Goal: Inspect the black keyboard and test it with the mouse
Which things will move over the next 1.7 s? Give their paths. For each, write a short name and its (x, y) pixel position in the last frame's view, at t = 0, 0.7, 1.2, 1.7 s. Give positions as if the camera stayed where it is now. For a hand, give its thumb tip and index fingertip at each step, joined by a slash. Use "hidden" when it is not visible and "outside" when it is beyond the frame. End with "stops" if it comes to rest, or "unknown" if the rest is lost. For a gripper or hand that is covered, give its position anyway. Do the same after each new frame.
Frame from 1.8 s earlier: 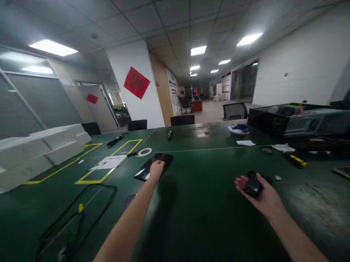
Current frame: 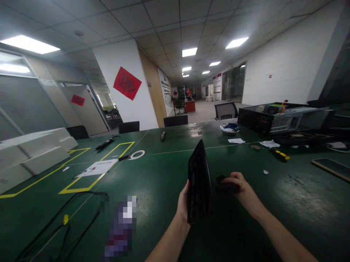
black keyboard-like grid tray: (199, 183) (210, 192) (218, 199) (222, 195)
right hand: (228, 190)/(224, 181) (222, 195)/(226, 190) (220, 194)/(214, 189) (225, 194)/(220, 190)

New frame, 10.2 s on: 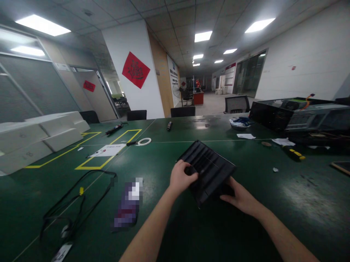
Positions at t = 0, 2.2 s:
black keyboard-like grid tray: (207, 171) (157, 157)
left hand: (195, 174)/(191, 169) (120, 178)/(121, 178)
right hand: (222, 196)/(218, 174) (259, 183)/(261, 176)

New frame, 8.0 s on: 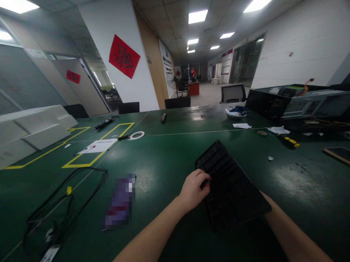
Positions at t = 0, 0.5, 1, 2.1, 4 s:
black keyboard-like grid tray: (230, 186) (230, 186) (206, 167) (138, 155) (137, 154)
left hand: (207, 184)/(212, 182) (210, 183)/(206, 174) (194, 168)/(189, 163) (115, 163)/(119, 159) (144, 155)/(138, 156)

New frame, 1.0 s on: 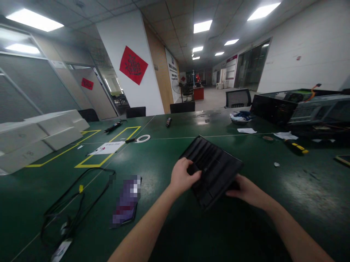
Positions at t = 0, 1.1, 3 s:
black keyboard-like grid tray: (209, 170) (144, 157) (143, 156)
left hand: (198, 171)/(192, 166) (123, 163)/(127, 161) (150, 157)/(145, 158)

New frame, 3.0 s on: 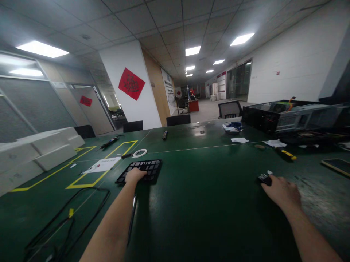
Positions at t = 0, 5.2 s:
black keyboard-like grid tray: (140, 172) (227, 208)
left hand: (147, 173)/(142, 173) (201, 201)/(205, 200)

